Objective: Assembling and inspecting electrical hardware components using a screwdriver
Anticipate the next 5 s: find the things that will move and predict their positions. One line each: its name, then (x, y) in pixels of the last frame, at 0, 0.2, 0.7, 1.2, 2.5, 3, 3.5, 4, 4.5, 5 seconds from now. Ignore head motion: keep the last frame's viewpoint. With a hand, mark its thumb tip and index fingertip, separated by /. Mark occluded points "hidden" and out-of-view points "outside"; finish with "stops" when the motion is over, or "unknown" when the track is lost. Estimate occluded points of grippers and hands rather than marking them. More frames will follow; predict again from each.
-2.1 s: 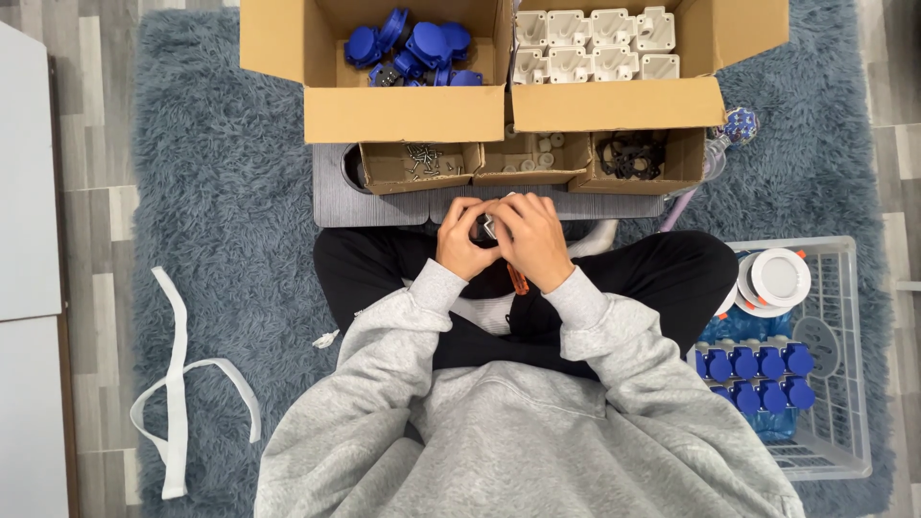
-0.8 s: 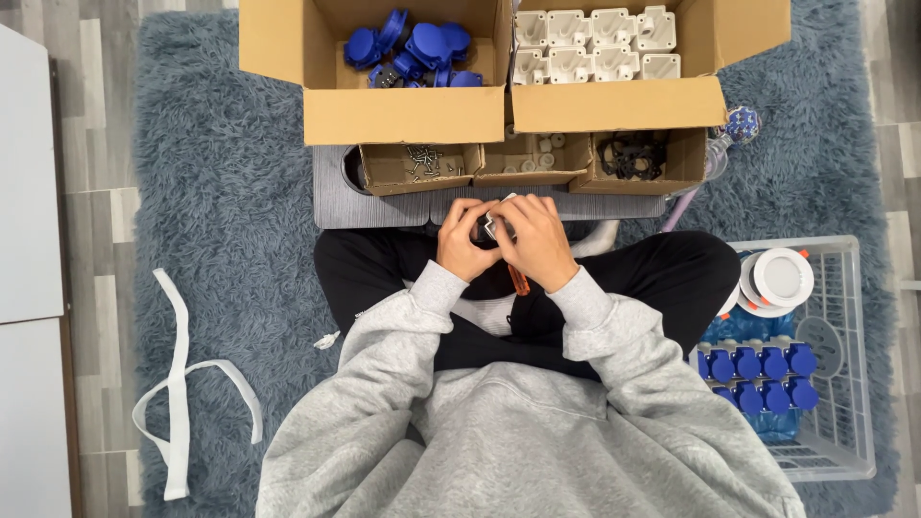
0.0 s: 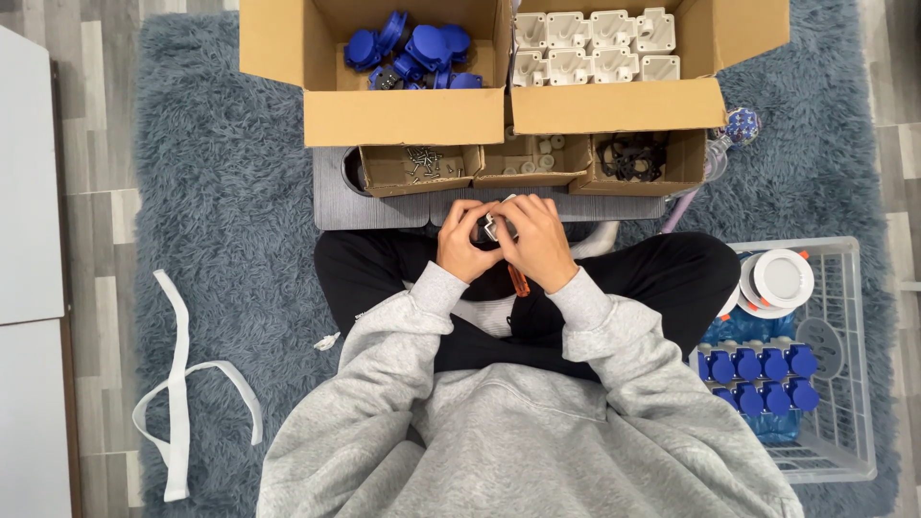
left hand: (513, 240)/(496, 202) (513, 240)/(497, 202) (513, 241)/(497, 203) (513, 240)/(498, 203) (508, 238)/(490, 210) (524, 238)/(503, 210) (518, 234)/(481, 181) (513, 237)/(505, 190) stops
right hand: (498, 218)/(491, 215) (499, 218)/(492, 217) (496, 218)/(492, 216) (497, 221)/(490, 219) (516, 221)/(513, 214) (519, 206)/(515, 199) (538, 205)/(534, 199) (543, 207)/(537, 201) (540, 207)/(535, 202) (543, 200)/(539, 194)

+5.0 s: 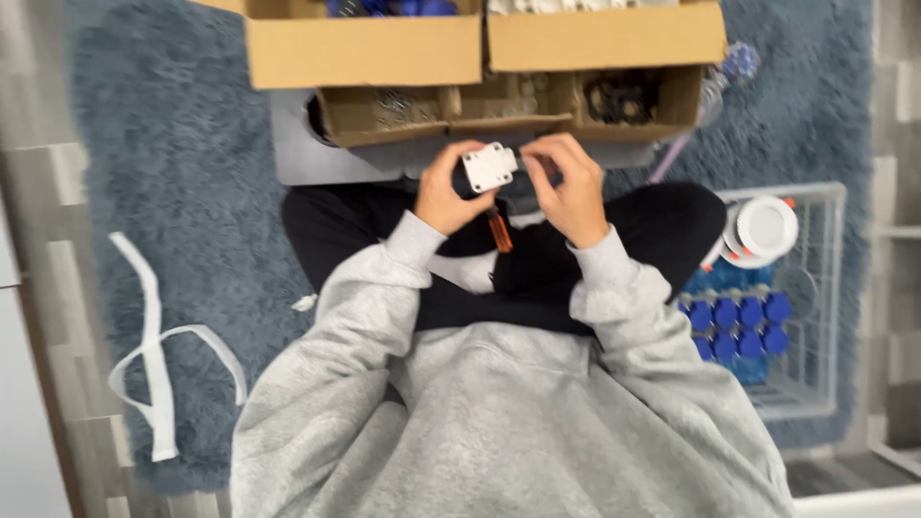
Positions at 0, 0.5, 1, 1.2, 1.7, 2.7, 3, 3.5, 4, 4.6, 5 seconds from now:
right hand: (527, 157)/(522, 150) (497, 162)/(489, 156) (477, 163)/(471, 158) stops

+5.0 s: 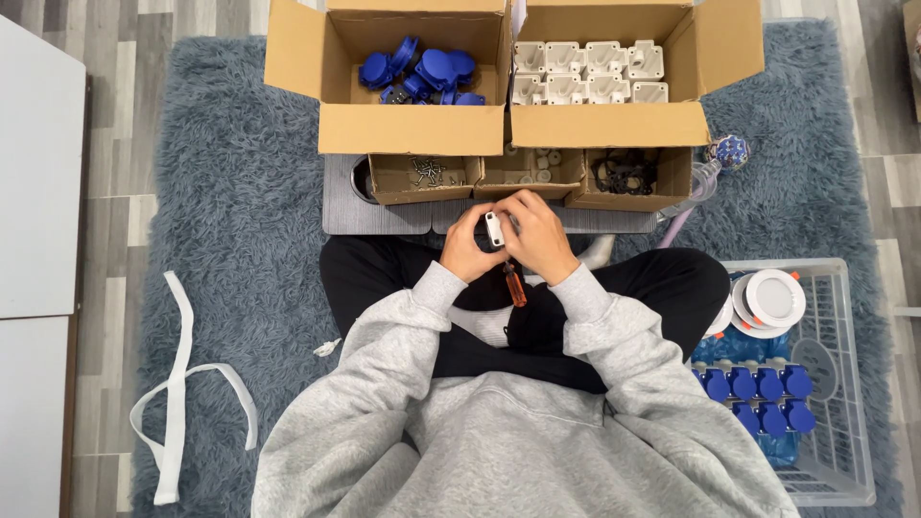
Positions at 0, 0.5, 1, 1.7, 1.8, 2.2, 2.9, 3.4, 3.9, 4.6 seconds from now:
white plastic socket housing: (499, 227) (499, 228) (497, 216) (494, 213) (493, 213) (494, 213) (494, 215) (494, 214) (470, 255) (492, 263)
left hand: (510, 253)/(497, 208) (501, 255)/(492, 213) (502, 241)/(492, 203) (499, 239)/(490, 198) (499, 239)/(490, 198) (498, 238)/(491, 198) (499, 240)/(491, 199) (499, 239)/(490, 199) (461, 243)/(476, 228) (486, 285)/(485, 258)
right hand: (502, 216)/(496, 213) (516, 221)/(511, 218) (513, 227)/(506, 225) (509, 224)/(501, 224) (510, 223)/(501, 222) (509, 224)/(501, 224) (509, 226)/(502, 226) (510, 225)/(502, 224) (521, 214)/(516, 209) (501, 273)/(493, 240)

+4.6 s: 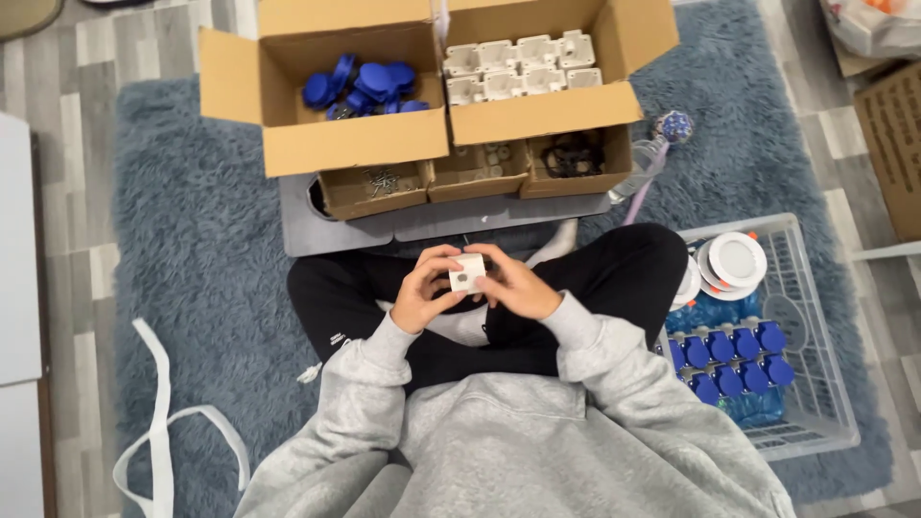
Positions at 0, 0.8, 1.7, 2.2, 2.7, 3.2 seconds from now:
left hand: (465, 294)/(461, 268) (461, 300)/(446, 251) (452, 288)/(450, 251) (436, 272)/(454, 256) (448, 284)/(449, 250) (441, 276)/(448, 250)
right hand: (478, 280)/(466, 249) (474, 290)/(471, 250) (469, 309)/(464, 260) (465, 307)/(456, 274) (466, 302)/(461, 259) (463, 310)/(456, 268)

